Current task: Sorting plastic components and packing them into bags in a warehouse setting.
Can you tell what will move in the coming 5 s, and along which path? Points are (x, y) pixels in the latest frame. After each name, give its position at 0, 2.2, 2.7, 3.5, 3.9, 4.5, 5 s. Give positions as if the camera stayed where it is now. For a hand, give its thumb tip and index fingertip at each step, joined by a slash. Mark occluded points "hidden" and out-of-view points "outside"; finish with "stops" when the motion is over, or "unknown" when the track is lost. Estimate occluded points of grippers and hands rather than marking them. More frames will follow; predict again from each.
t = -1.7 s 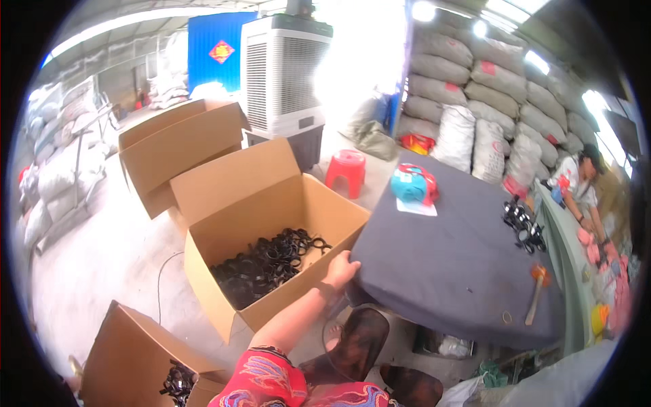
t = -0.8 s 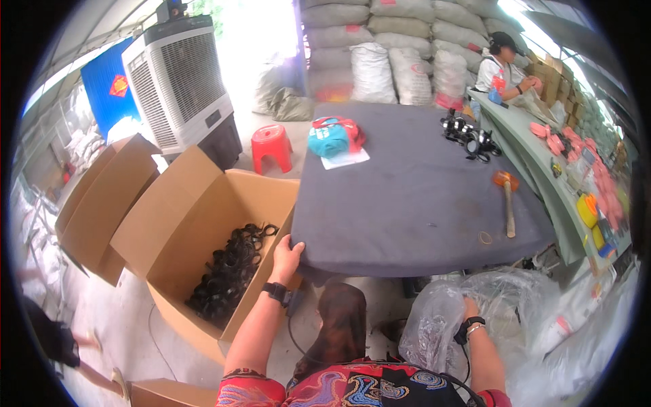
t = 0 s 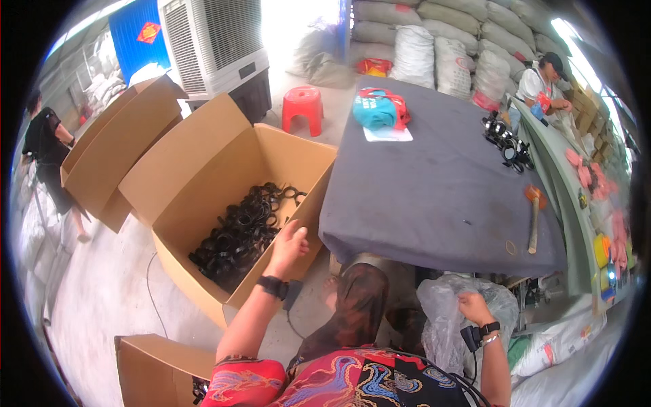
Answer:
flapless cardboard box with black and silver parts: (163, 372) outside outside (138, 404) outside stops
left hand: (303, 229)/(299, 222) (186, 351)/(178, 355) (183, 357)/(184, 358) (187, 349)/(187, 351) stops

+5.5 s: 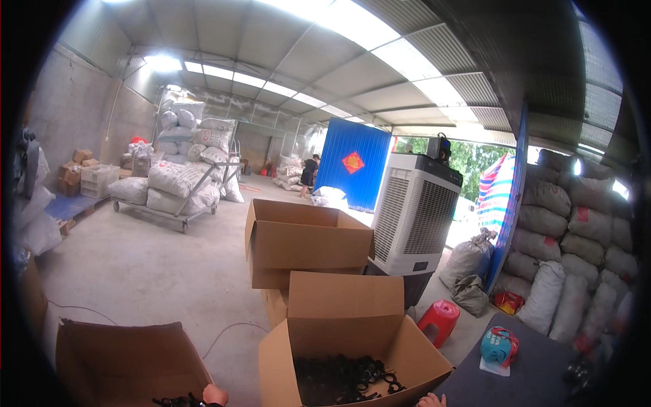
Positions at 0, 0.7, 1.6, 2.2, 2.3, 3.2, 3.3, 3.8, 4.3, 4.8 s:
flapless cardboard box with black and silver parts: (130, 368) (131, 368) (130, 370) (132, 372) (131, 373) (132, 373) (132, 373) (132, 372) (133, 371) (169, 344)
left hand: (219, 393)/(217, 392) (218, 392)/(216, 391) (220, 393)/(217, 392) (222, 393)/(217, 392) (222, 393)/(217, 392) (223, 392)/(217, 392) (223, 392)/(217, 392) (223, 392)/(217, 392) (224, 393)/(217, 393) (264, 382)/(260, 383)

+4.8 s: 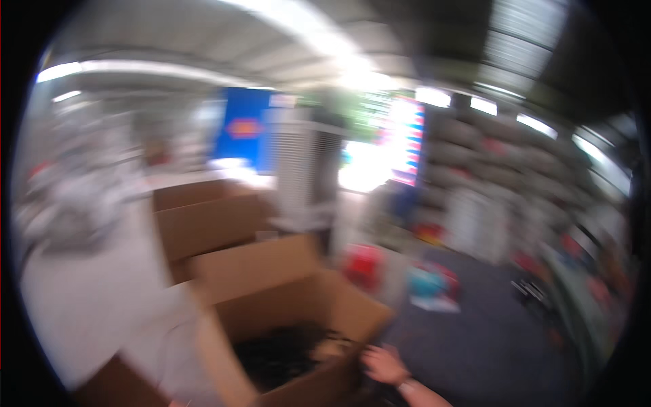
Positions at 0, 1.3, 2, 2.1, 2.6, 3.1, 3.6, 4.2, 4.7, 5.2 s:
flapless cardboard box with black and silver parts: (120, 387) outside hidden hidden hidden hidden hidden hidden hidden hidden
left hand: (213, 387)/(211, 389) outside stops
right hand: (365, 373)/(362, 361) (378, 374)/(368, 361) (384, 368)/(371, 357) (384, 369)/(371, 357) unknown

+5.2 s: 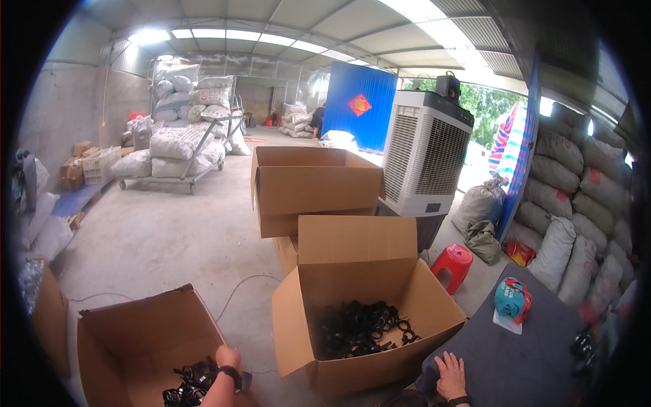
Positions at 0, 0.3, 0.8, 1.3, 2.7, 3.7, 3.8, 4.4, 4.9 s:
flapless cardboard box with black and silver parts: (153, 351) (154, 352) (155, 353) hidden (154, 348) (155, 350) (153, 352) (169, 362) (217, 337)

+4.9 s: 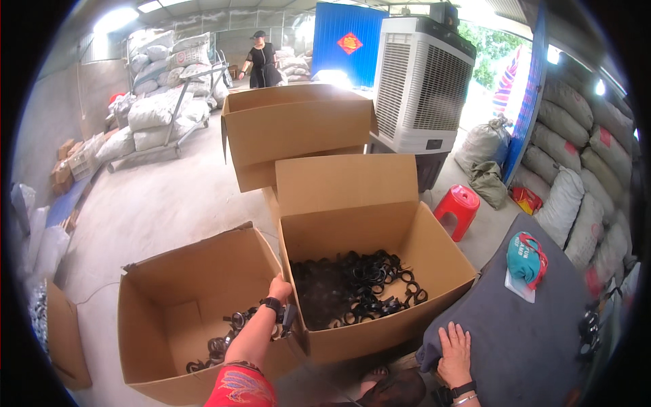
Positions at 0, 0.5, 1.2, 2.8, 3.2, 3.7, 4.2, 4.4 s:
flapless cardboard box with black and silver parts: (203, 310) (203, 315) (194, 321) hidden hidden hidden hidden hidden
left hand: (289, 284)/(288, 274) (292, 288)/(281, 278) (306, 292)/(305, 283) unknown
right hand: (446, 355)/(443, 331) (442, 350)/(440, 328) (450, 348)/(455, 322) outside outside unknown

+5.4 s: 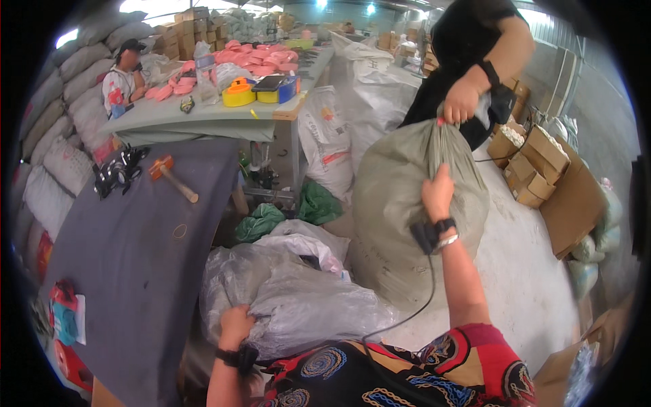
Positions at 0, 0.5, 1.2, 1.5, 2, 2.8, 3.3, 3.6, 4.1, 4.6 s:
clear plastic bag: (290, 300) (291, 303) (289, 306) (287, 294) (281, 287) (283, 279) (284, 294) (270, 293) (269, 288) (282, 297)
tied gray-green woven sack: (415, 214) (416, 216) (410, 225) (415, 219) (413, 215) (406, 220) (406, 218) (388, 220) (409, 231) (443, 265)
left hand: (253, 318)/(247, 314) (255, 319)/(248, 314) (252, 320)/(247, 318) (252, 318)/(248, 315) (252, 317)/(246, 318) (265, 292)/(263, 289) (254, 303)/(253, 301) (253, 305)/(253, 303) (254, 307)/(255, 306) (260, 311)/(260, 310)
right hand: (432, 181)/(439, 173) (441, 201)/(439, 194) (419, 271)/(416, 255) (430, 259)/(429, 246) (416, 247)/(425, 242) (408, 274)/(405, 265) (434, 228)/(433, 224) (403, 175)/(413, 160) (395, 187)/(409, 170) (478, 228)/(491, 201)

